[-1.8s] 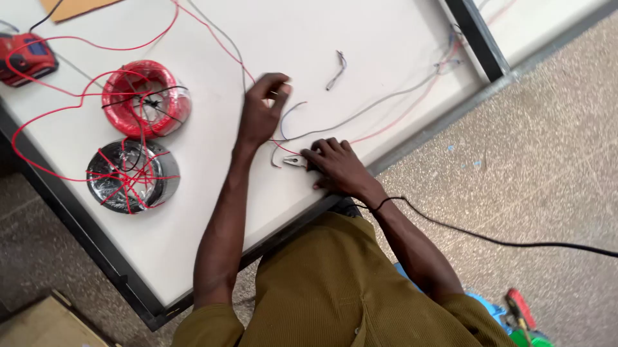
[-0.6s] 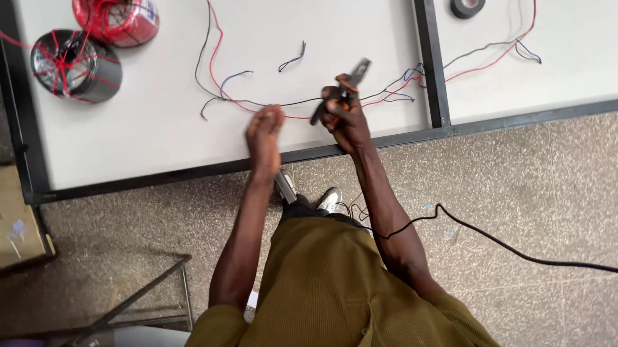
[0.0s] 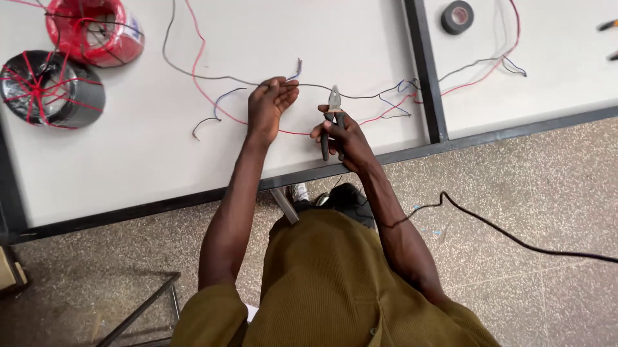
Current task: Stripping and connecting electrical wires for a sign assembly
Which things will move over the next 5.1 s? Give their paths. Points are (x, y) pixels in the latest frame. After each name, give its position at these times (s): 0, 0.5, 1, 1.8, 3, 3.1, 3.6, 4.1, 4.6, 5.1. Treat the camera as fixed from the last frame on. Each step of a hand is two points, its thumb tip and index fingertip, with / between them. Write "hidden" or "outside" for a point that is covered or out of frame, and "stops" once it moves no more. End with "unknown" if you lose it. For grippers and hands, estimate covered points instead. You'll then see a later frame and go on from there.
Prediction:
black and orange combination pliers: (334, 118) (303, 104) (305, 102) (316, 87) (317, 95) (321, 100) (320, 136) stops
long black wire: (285, 84) (286, 77) (288, 74) (304, 71) (306, 79) (311, 82) (302, 69) (294, 74) (297, 89) (300, 88)
short blue and black jumper wire: (296, 71) (296, 71) (296, 71) (296, 71) (296, 71) (296, 71) (294, 80) (292, 89) (306, 100) (309, 99)
left hand: (275, 79)/(284, 79) (278, 63)/(285, 68) (275, 62)/(285, 66) (281, 65)/(294, 58) (312, 80)/(308, 74) (316, 82)/(314, 81) (303, 69)/(301, 68) (291, 69)/(292, 70) (302, 87)/(301, 87) (298, 88)/(299, 86)
right hand: (324, 122)/(320, 112) (294, 115)/(291, 94) (296, 112)/(296, 96) (301, 91)/(301, 83) (304, 103)/(306, 95) (308, 113)/(311, 102) (306, 108)/(298, 88) (293, 94)/(295, 94) (315, 103)/(312, 105) (324, 109)/(326, 109)

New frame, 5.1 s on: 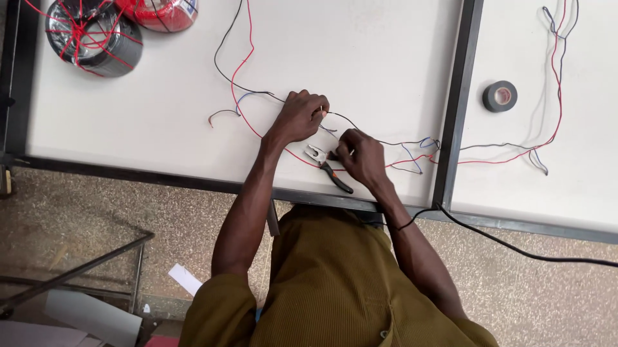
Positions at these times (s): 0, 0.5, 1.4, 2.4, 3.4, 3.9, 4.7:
long black wire: (326, 112) (332, 105) (337, 110) (335, 108) (340, 110) (342, 108) (346, 109)
short blue and black jumper wire: (329, 131) (339, 105) (342, 110) (340, 106) (341, 111) (344, 110) (346, 111)
left hand: (322, 116)/(324, 114) (328, 107)/(331, 106) (334, 112)/(334, 111) (332, 110)/(336, 111) (337, 115)/(335, 116) (337, 107)/(341, 111) (339, 111)/(342, 113)
right hand: (339, 146)/(342, 146) (348, 103)/(347, 103) (348, 106)/(345, 105) (345, 102)/(346, 97) (344, 111)/(344, 117) (348, 111)/(348, 97) (350, 112)/(344, 120)

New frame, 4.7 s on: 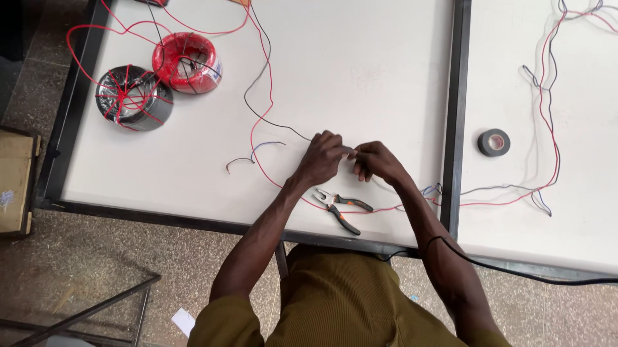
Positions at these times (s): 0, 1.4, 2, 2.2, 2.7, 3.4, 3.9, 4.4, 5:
right hand: (355, 156)/(350, 163) (351, 156)/(349, 146) (351, 156)/(346, 160) (351, 170)/(352, 147) (359, 138)/(358, 146) (348, 152)/(349, 152) (353, 150)/(351, 147) (351, 148)/(353, 158) (348, 155)/(349, 157)

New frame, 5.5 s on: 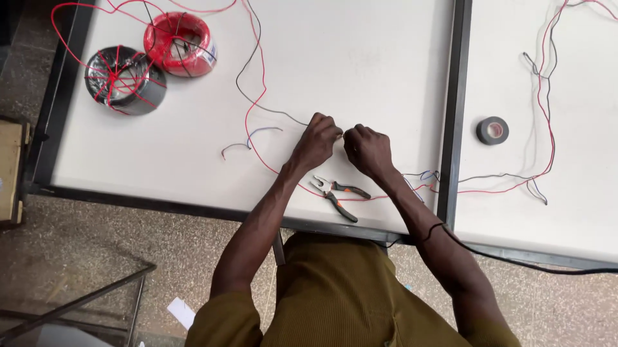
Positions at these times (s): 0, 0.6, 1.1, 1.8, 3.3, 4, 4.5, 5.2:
black and orange combination pliers: (335, 193) (335, 193) (335, 193) (336, 194) (497, 211) (472, 187) (474, 188) (533, 197)
long red wire: (317, 194) (317, 194) (317, 194) (317, 194) (338, 168) (354, 177) (368, 180) (383, 185)
short blue and black jumper wire: hidden hidden (340, 143) (326, 133) stops
left hand: (339, 134)/(341, 135) (338, 138)/(341, 138) (337, 142)/(334, 143) (331, 154)/(336, 141) (337, 174)/(348, 166) (410, 191)/(421, 191) (422, 189)/(424, 193) (415, 199)/(419, 191)
right hand: (352, 143)/(351, 141) (349, 141)/(347, 139) (345, 148)/(346, 141) (337, 205)/(339, 181) (471, 209)/(488, 196) (462, 194)/(472, 185) (471, 199)/(476, 187) (524, 190)/(530, 183)

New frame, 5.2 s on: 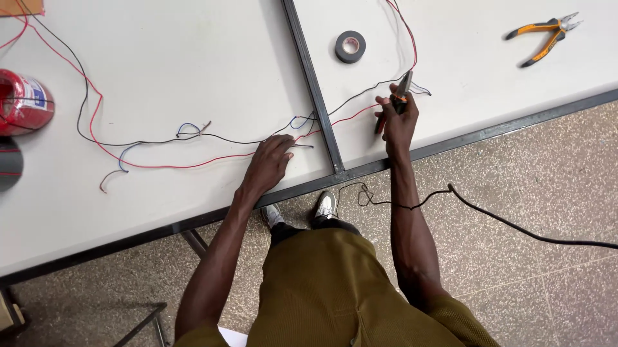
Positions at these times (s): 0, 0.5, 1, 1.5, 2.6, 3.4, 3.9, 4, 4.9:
black and orange combination pliers: (397, 101) (356, 120) (214, 167) (178, 176) (182, 177) (177, 181) (179, 181) (178, 182) (170, 168)
long red wire: (256, 153) (240, 155) (188, 161) (190, 141) (185, 145) (184, 134) (186, 152) (183, 154) (192, 146)
short blue and black jumper wire: (192, 127) (192, 127) (192, 127) (192, 127) (192, 127) (185, 128) (174, 137) (170, 139) (180, 141)
left hand: (292, 153)/(296, 143) (240, 162)/(242, 154) (181, 164)/(183, 164) (183, 147)/(182, 139) (167, 151)/(171, 147) (176, 140)/(169, 137) (178, 158)/(171, 130) (174, 160)/(167, 132) (177, 151)/(176, 152)
right hand: (385, 98)/(389, 88) (360, 113)/(364, 102) (232, 168)/(230, 151) (205, 179)/(202, 161) (207, 183)/(203, 166) (203, 183)/(200, 166) (206, 184)/(202, 166) (206, 184)/(200, 166) (194, 169)/(195, 149)

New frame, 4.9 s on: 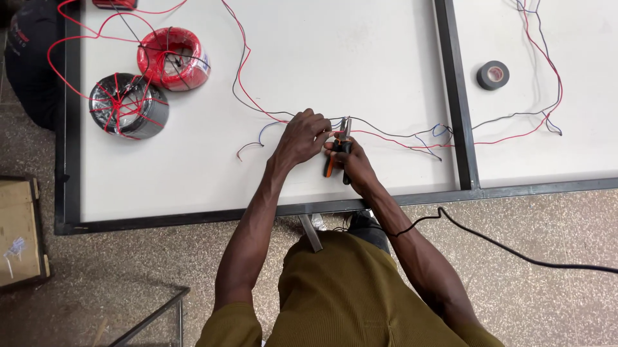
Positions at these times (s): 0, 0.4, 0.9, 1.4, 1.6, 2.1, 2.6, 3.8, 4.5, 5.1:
black and orange combination pliers: (342, 147) (346, 146) (354, 147) (357, 147) (358, 144) (353, 182) stops
long red wire: (338, 132) (337, 130) (346, 123) (346, 133) (354, 128) (351, 121) (345, 133) (341, 139) (345, 141) (334, 144)
left hand: (329, 134)/(329, 134) (316, 132)/(327, 133) (334, 118)/(347, 123) (312, 135)/(302, 131) (352, 135)/(355, 130) (350, 123)/(349, 121) (342, 136)/(342, 138) (338, 141)/(340, 140) (341, 144)/(345, 144) (337, 148)/(340, 143)
right hand: (332, 154)/(333, 136) (336, 150)/(336, 140) (345, 147)/(345, 147) (346, 154)/(350, 142) (350, 145)/(351, 144) (351, 158)/(345, 143) (341, 153)/(342, 151) (348, 135)/(344, 135) (347, 133)/(344, 135) (341, 156)/(339, 143)

